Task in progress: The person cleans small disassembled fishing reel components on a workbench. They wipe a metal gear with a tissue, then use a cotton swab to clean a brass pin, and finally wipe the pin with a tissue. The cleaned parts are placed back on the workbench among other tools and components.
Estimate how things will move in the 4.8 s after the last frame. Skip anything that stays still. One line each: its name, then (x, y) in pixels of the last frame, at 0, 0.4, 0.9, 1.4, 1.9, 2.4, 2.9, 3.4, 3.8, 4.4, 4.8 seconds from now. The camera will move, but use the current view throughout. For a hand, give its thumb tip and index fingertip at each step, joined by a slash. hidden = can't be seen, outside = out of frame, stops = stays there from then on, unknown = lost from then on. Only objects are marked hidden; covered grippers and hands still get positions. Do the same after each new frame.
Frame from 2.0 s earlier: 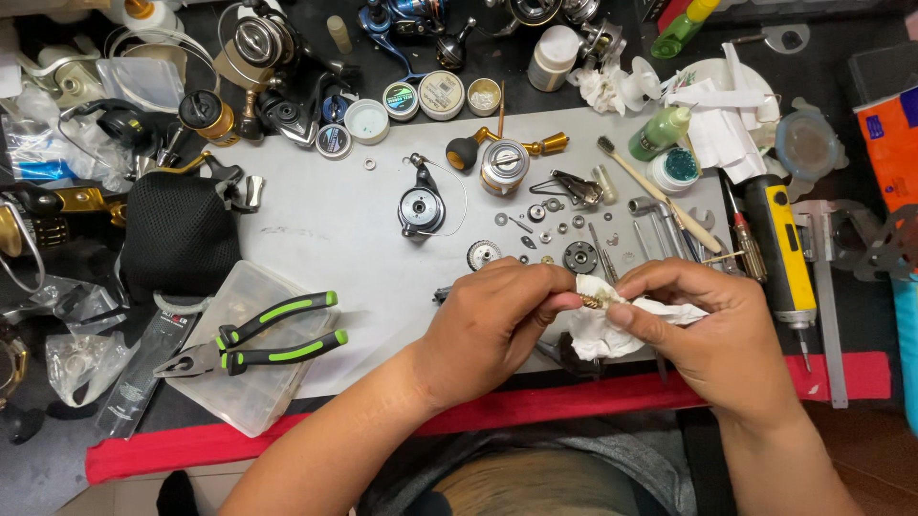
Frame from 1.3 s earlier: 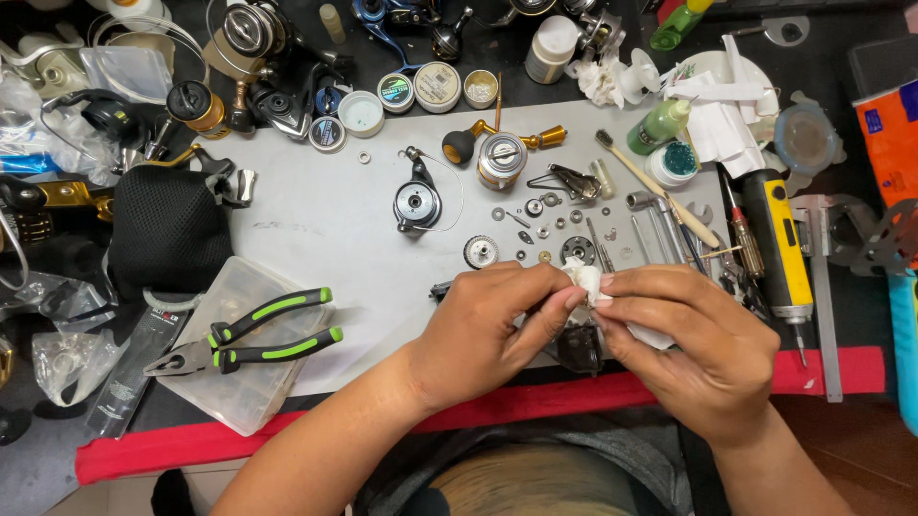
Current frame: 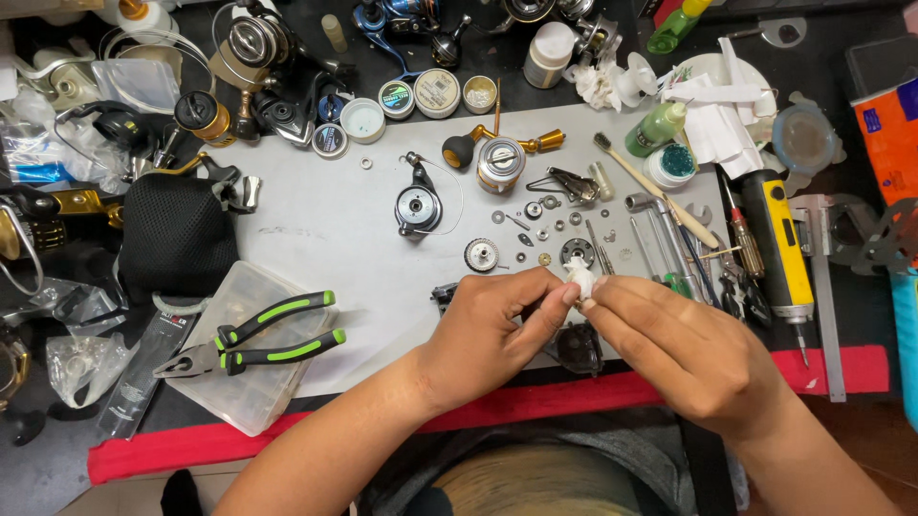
brass worm gear shaft: (581, 300) (586, 286) (590, 290) (590, 297) (600, 305) (599, 304) (591, 305) (594, 306) (596, 304) (591, 308) (590, 309)
crumpled white tissue: (581, 280) (617, 277) (598, 286) (591, 284) (628, 305) (611, 290) (596, 287) (625, 308) (620, 296) (595, 290) (608, 313)
left hand: (571, 295)/(561, 313) (570, 291)/(566, 291) (576, 296)/(577, 293) (577, 298)/(573, 306) (583, 308)/(588, 309) (582, 307)/(589, 302) (580, 303)/(581, 313) (578, 305)/(580, 307) (579, 305)/(585, 301) (579, 306)/(582, 313) (576, 301)/(564, 321)
right hand: (613, 334)/(592, 306) (633, 277)/(643, 268) (590, 311)/(605, 295) (594, 308)/(604, 304) (597, 314)/(619, 304) (621, 311)/(630, 305) (598, 325)/(609, 312) (592, 315)/(611, 308) (617, 309)/(627, 295) (597, 330)/(603, 314) (588, 320)/(605, 308)

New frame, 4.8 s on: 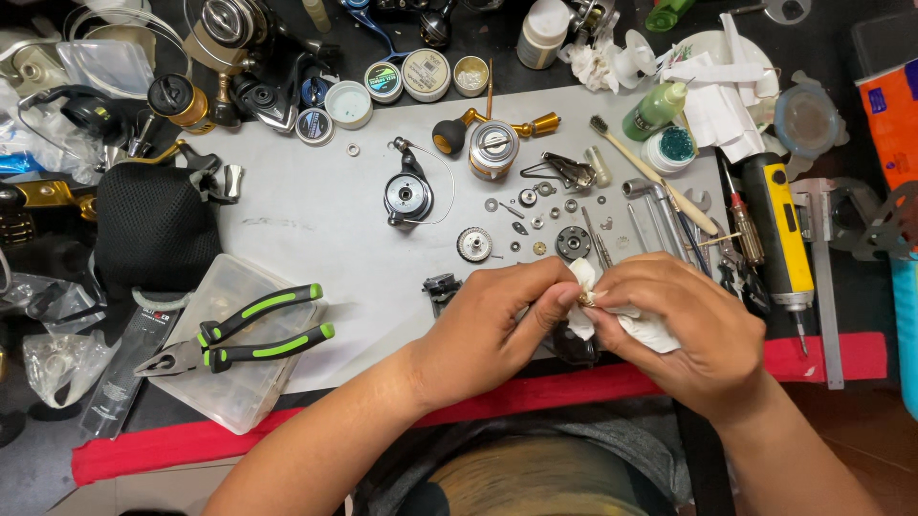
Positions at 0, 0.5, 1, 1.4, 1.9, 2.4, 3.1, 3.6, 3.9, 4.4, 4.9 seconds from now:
crumpled white tissue: (605, 304) (611, 310) (591, 281) (587, 277) (614, 313) (626, 320) (592, 283) (639, 286) (635, 282) (619, 271) (612, 280)
left hand: (572, 292)/(560, 313) (569, 291)/(574, 289) (572, 294)/(570, 312) (574, 292)/(565, 315) (581, 307)/(584, 307) (580, 307)/(587, 303) (581, 309)/(575, 311) (584, 309)/(583, 308) (581, 311)/(582, 303) (578, 306)/(584, 298) (577, 302)/(580, 289)
right hand: (585, 311)/(602, 299) (608, 295)/(616, 283) (584, 315)/(603, 299) (589, 316)/(601, 304) (589, 314)/(614, 304) (630, 312)/(635, 304) (597, 330)/(608, 317) (660, 293)/(673, 286) (649, 291)/(660, 284) (648, 281)/(659, 277) (647, 279)/(642, 276)

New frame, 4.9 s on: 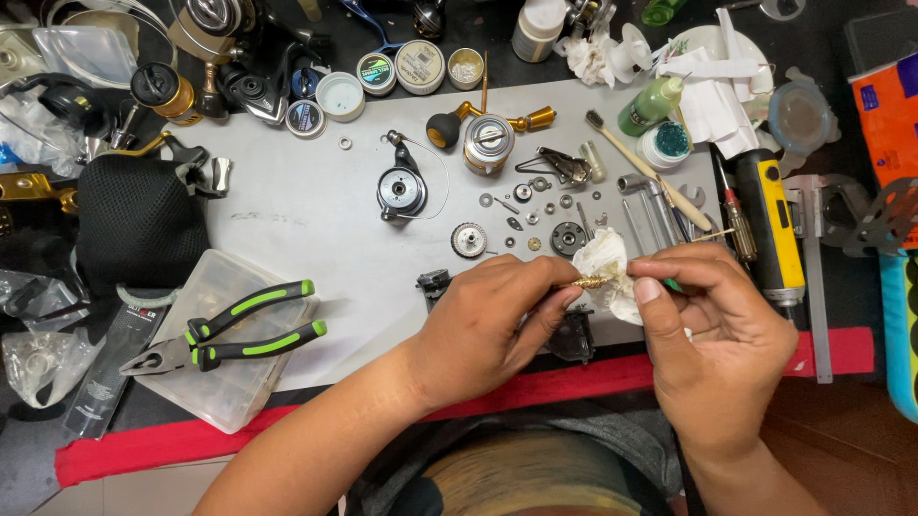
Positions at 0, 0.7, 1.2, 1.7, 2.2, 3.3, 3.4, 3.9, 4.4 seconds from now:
brass worm gear shaft: (588, 282) (587, 280) (589, 285) (597, 285) (586, 280) (584, 278) (588, 281) (588, 278) (584, 259)
crumpled white tissue: (610, 275) (588, 296) (591, 306) (619, 300) (586, 291) (590, 297) (596, 298) (594, 288) (607, 269)
left hand: (575, 298)/(578, 284) (572, 295)/(572, 291) (574, 293)/(559, 304) (577, 301)/(556, 308) (571, 294)/(555, 303) (573, 295)/(558, 307) (575, 302)/(555, 311) (576, 300)/(557, 306) (561, 280)/(551, 281)
right hand: (645, 274)/(640, 272) (595, 292)/(609, 279) (601, 284)/(615, 291) (626, 282)/(641, 269) (601, 288)/(610, 262) (595, 278)/(609, 285) (598, 276)/(616, 285) (600, 268)/(616, 280) (614, 256)/(634, 246)

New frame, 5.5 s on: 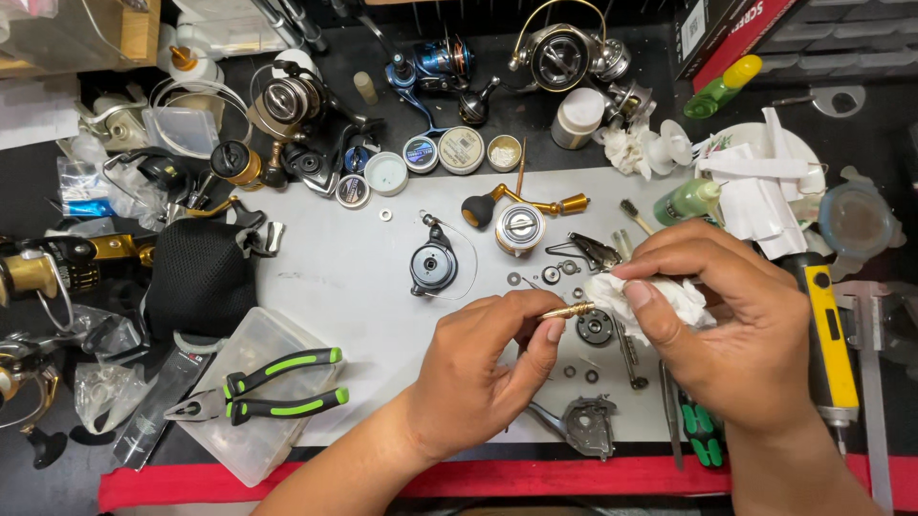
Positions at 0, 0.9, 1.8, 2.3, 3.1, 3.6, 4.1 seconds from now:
brass worm gear shaft: (569, 311) (561, 300) (556, 298) (565, 310) (552, 289) stops
crumpled white tissue: (641, 301) (622, 313) (638, 315) (626, 333) (650, 317) (631, 317) (649, 293)
left hand: (556, 327)/(562, 317) (558, 317)/(564, 291) (550, 299)/(561, 287) (555, 302)/(563, 288) (547, 288)/(564, 270) (551, 290)/(569, 264) (550, 292)/(576, 263)
right hand: (629, 278)/(624, 276) (575, 310)/(584, 284) (590, 316)/(589, 303) (580, 327)/(578, 315) (591, 313)/(600, 300) (573, 309)/(571, 294) (598, 274)/(608, 266)

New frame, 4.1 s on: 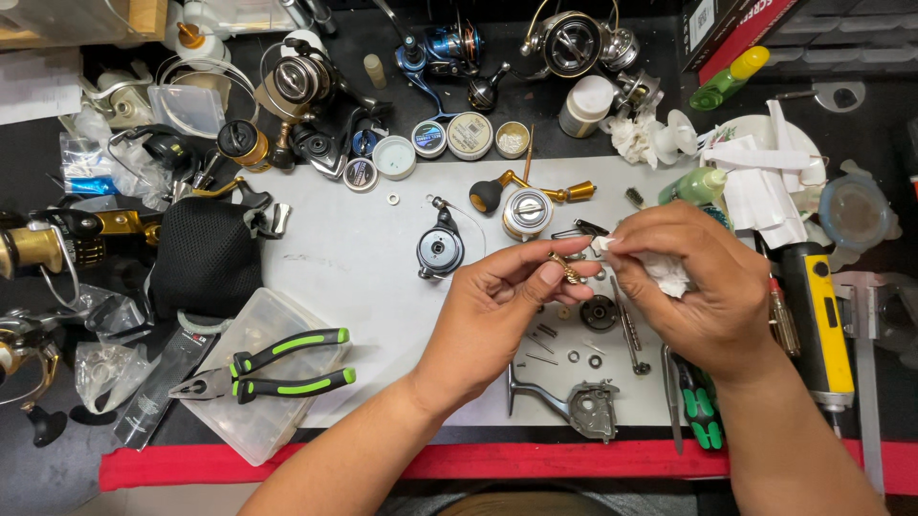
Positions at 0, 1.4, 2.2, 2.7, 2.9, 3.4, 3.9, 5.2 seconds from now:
brass worm gear shaft: (568, 269) (578, 277) (571, 273) (574, 273) (585, 278) (574, 273) (575, 280) (583, 287)
crumpled white tissue: (660, 271) (641, 302) (660, 278) (658, 280) (648, 296) (685, 256) (916, 236) hidden
left hand: (562, 269)/(586, 243) (576, 290)/(596, 243) (567, 275)/(574, 271) (568, 274)/(581, 266) (570, 279)/(581, 268) (571, 281)/(574, 268) (578, 295)/(571, 276) (586, 295)/(587, 285)
right hand: (609, 253)/(620, 244) (589, 293)/(593, 280) (610, 258)/(619, 247) (608, 258)/(613, 251) (590, 285)/(592, 269) (644, 230)/(652, 228) outside (761, 337)/(760, 324)

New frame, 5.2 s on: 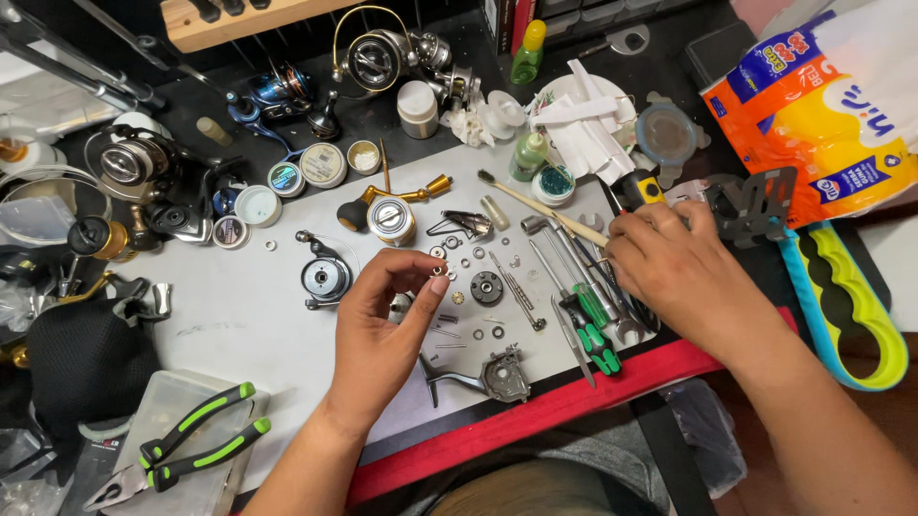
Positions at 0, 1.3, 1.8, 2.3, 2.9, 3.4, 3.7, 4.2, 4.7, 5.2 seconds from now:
brass worm gear shaft: (436, 272) (410, 268) (421, 264) (407, 256) (454, 278) (503, 309) (506, 308) (507, 327) (429, 304) (385, 333)
wooden cotton swab: hidden (485, 217) (451, 233) (459, 208) (555, 147) hidden hidden hidden hidden hidden
left hand: (441, 279)/(440, 269) (414, 272)/(417, 261) (422, 269)/(423, 256) (403, 260)/(411, 250) (455, 287)/(454, 276) (499, 314)/(504, 307) (501, 314)/(505, 305) (496, 331)/(501, 320) (416, 307)/(415, 296) (364, 343)/(359, 326)
right hand: (621, 264)/(616, 253) (486, 251)/(472, 217) (453, 234)/(441, 236) (452, 227)/(431, 200) (551, 184)/(545, 160) (596, 307)/(584, 284) (585, 296)/(582, 278) (515, 341)/(517, 329) (435, 302)/(423, 287) (404, 342)/(398, 324)

